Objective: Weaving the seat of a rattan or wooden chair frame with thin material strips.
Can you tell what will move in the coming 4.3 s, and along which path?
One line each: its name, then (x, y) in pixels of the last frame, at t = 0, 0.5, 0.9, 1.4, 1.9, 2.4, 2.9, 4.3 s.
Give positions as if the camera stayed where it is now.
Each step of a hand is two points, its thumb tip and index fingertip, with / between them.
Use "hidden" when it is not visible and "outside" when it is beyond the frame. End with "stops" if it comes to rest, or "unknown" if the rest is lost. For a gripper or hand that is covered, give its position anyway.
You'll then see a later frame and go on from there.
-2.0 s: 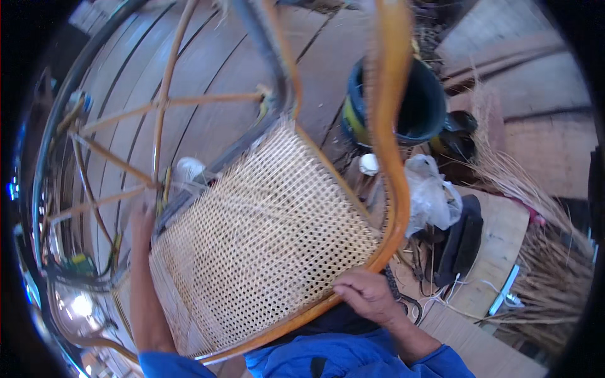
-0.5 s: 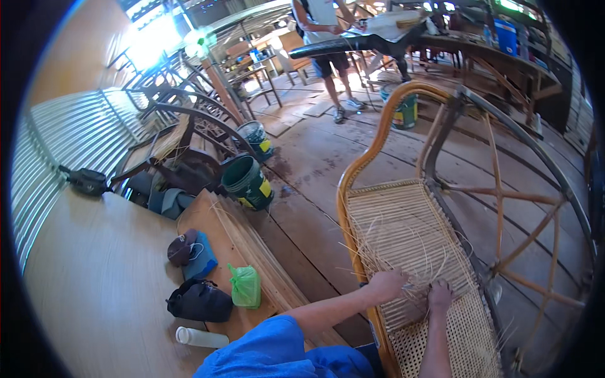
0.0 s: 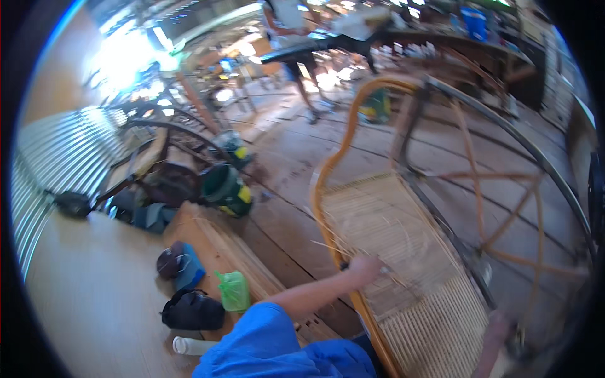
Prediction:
small dark-handled knife: (357, 265) (431, 367) (435, 368) hidden hidden hidden hidden hidden
thin rattan strip: hidden (442, 371) outside outside hidden hidden hidden hidden
left hand: (375, 274)/(374, 272) (434, 372)/(428, 366) (434, 376)/(431, 369) (453, 344)/(450, 340) (383, 312)/(378, 313) outside (398, 366)/(396, 363) (368, 267)/(372, 257)
right hand: (489, 319)/(489, 318) (447, 377)/(450, 374) outside outside (416, 346)/(414, 341) outside outside (433, 313)/(434, 309)

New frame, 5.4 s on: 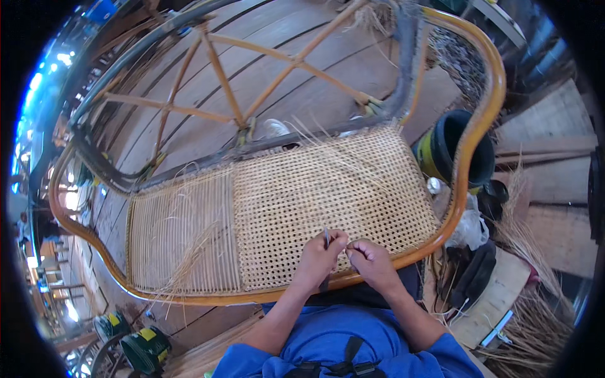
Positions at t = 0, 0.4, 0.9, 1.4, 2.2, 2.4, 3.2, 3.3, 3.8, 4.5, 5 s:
small dark-handled knife: (326, 257) (313, 181) (305, 162) (284, 181) (281, 298) (228, 300) (242, 289) (243, 288) (249, 291) (329, 267) (347, 269)
thin rattan strip: (346, 248) (382, 193) (375, 176) (357, 189) (291, 253) (282, 246) (312, 238) (319, 237) (323, 237) (414, 263) (401, 273)
left hand: (342, 242)/(342, 239) (335, 163)/(332, 169) (323, 141)/(321, 147) (290, 149)/(295, 153) (263, 262)/(264, 263) (214, 275)/(215, 276) (227, 264)/(227, 266) (228, 263)/(229, 264) (240, 263)/(242, 263) (352, 263)/(350, 269) (378, 264)/(383, 251)
right hand: (352, 250)/(350, 252) (430, 224)/(430, 227) (433, 208)/(434, 210) (433, 223)/(432, 228) (317, 227)/(311, 225) (367, 189)/(359, 187) (411, 206)/(402, 193) (419, 206)/(410, 193) (429, 210)/(425, 194) (471, 266)/(468, 257) (428, 291)/(427, 289)

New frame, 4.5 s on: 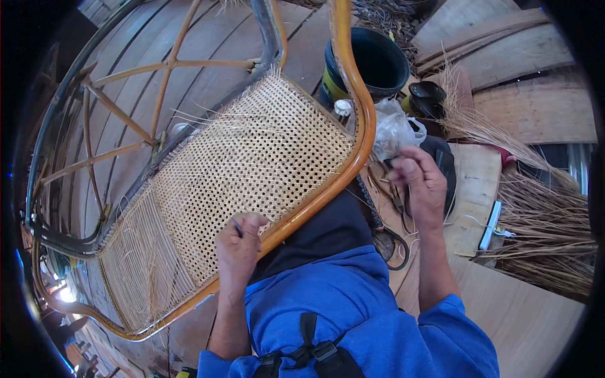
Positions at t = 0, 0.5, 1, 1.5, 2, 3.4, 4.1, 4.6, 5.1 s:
small dark-handled knife: (237, 230) (233, 222) (296, 227) (240, 247) (172, 304) (169, 326) (169, 326) (207, 295) (283, 231)
bundle of loose rattan strips: (151, 288) (151, 288) (151, 288) (151, 288) (151, 288) (166, 288) (167, 286) (157, 279) (154, 239)
thin rattan strip: (326, 189) (330, 206) (324, 202) hidden hidden hidden hidden hidden hidden
thin rattan strip: hidden hidden hidden hidden hidden (150, 239) (134, 163) (226, 36) (308, 209)
left hand: (257, 216)/(263, 223) (265, 204)/(269, 188) (306, 227)/(308, 224) (239, 256)/(237, 256) (171, 301)/(166, 297) (169, 298)/(167, 298) (170, 298)/(168, 297) (155, 299)/(143, 292) (292, 226)/(290, 222)
right hand: (404, 166)/(397, 158) (385, 214)/(384, 213) (334, 188)/(328, 190) (421, 22)/(418, 17) (187, 246)/(186, 243) (146, 213)/(147, 214) (144, 165)/(144, 167) (246, 66)/(238, 69) (326, 182)/(321, 184)

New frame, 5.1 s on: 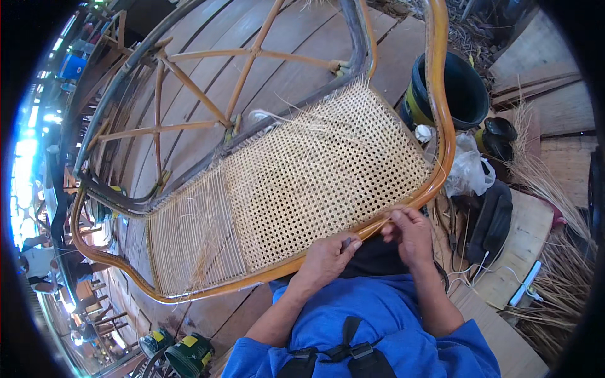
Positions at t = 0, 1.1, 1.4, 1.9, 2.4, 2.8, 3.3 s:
small dark-handled knife: (346, 244) hidden hidden hidden hidden hidden (209, 281)
bundle of loose rattan strips: (203, 257) (203, 257) (203, 257) (203, 257) (203, 257) (190, 269) (179, 275)
thin rattan strip: (374, 230) (569, 137) (575, 153) hidden hidden hidden hidden
left hand: (356, 242)/(354, 237) (302, 193)/(297, 198) (315, 216)/(309, 217) (324, 222)/(317, 225) (224, 252)/(221, 253) (216, 272)/(211, 269) (212, 274)/(211, 272)

